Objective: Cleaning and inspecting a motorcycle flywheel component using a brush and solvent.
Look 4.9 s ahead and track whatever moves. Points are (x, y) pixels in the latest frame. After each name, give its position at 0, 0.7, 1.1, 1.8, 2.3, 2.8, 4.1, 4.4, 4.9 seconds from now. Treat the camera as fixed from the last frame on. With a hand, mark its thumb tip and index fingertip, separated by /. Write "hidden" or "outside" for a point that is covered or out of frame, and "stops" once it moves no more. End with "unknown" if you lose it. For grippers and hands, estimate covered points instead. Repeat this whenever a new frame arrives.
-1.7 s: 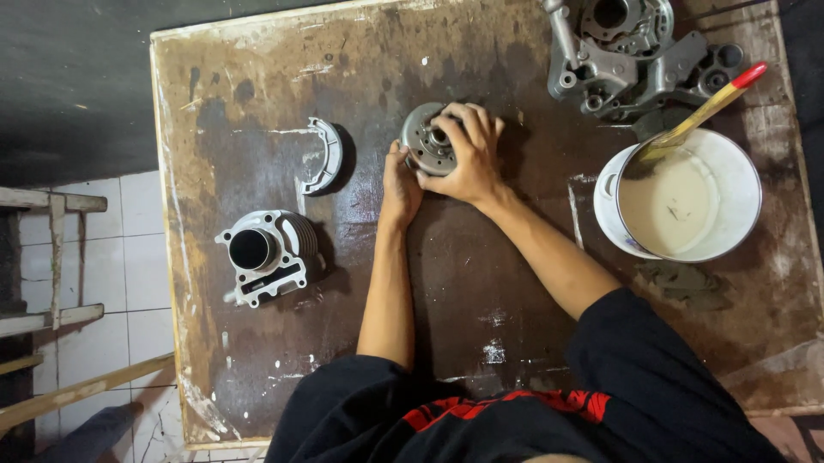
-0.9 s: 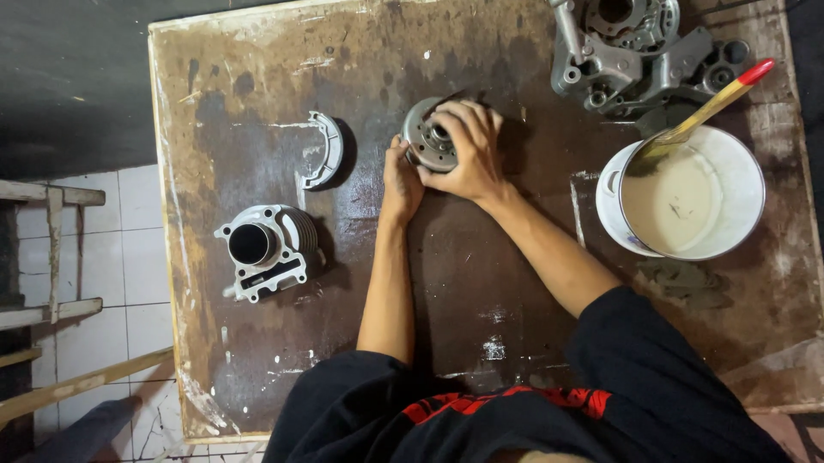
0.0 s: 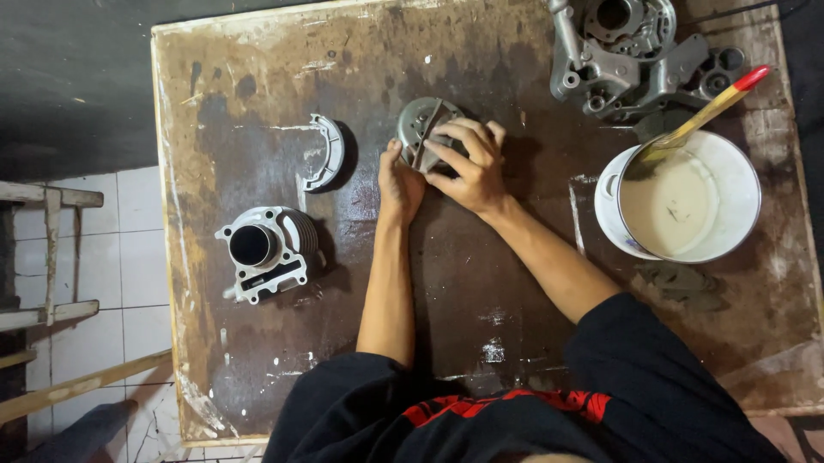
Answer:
folded piece of dark sandpaper: (439, 134) (437, 139) (432, 144) (434, 142) (446, 128) (449, 119) (449, 124) (449, 117) (446, 131)
right hand: (423, 171)/(431, 143) (427, 165)/(438, 140) (427, 168)/(434, 142) (430, 171)/(437, 137) (438, 148)/(443, 132) (438, 144)/(446, 124) (431, 152)/(446, 119) (437, 148)/(447, 128) (433, 155)/(442, 130)

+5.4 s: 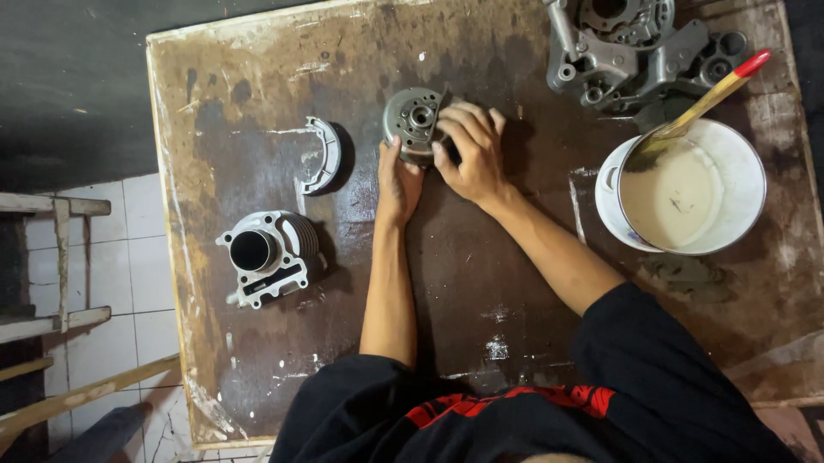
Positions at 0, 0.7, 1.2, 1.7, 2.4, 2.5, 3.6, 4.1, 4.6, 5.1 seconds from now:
right hand: (431, 146)/(440, 122) (433, 148)/(440, 128) (437, 140)/(442, 116) (435, 145)/(441, 117) (431, 142)/(441, 113) (432, 144)/(441, 116) (432, 148)/(438, 129) (433, 146)/(442, 126) (421, 165)/(435, 133) (424, 163)/(444, 120)

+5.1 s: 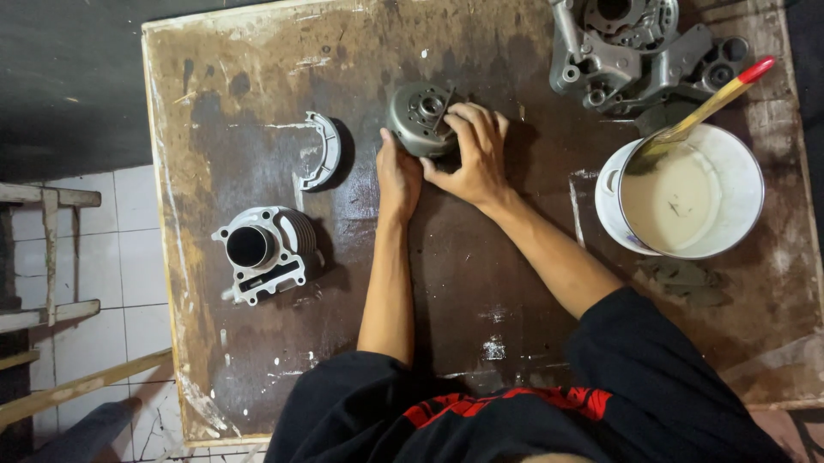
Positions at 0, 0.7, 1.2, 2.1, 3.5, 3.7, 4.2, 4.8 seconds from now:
left hand: (381, 130)/(418, 126) (406, 131)/(417, 118) (435, 152)/(431, 134) (387, 132)/(416, 116) (402, 129)/(420, 119) stops
right hand: (425, 159)/(446, 117) (445, 143)/(442, 119) (434, 144)/(439, 121) stops

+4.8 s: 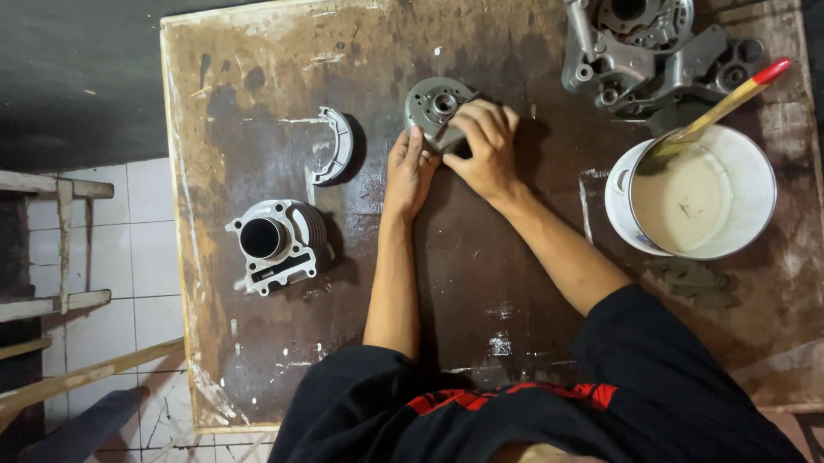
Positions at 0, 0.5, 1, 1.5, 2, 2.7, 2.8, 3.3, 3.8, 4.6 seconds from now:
folded piece of dark sandpaper: (455, 125) (448, 133) (448, 135) (453, 129) (456, 123) (454, 120) (454, 121) (451, 125) (461, 111) (468, 110)
right hand: (446, 149)/(455, 121) (449, 148)/(453, 122) (447, 150)/(449, 128) (447, 149)/(455, 118) (438, 145)/(457, 116) (435, 141)/(451, 116) (438, 139)/(454, 116) (446, 136)/(452, 120) (451, 128)/(457, 112) (458, 122)/(464, 107)

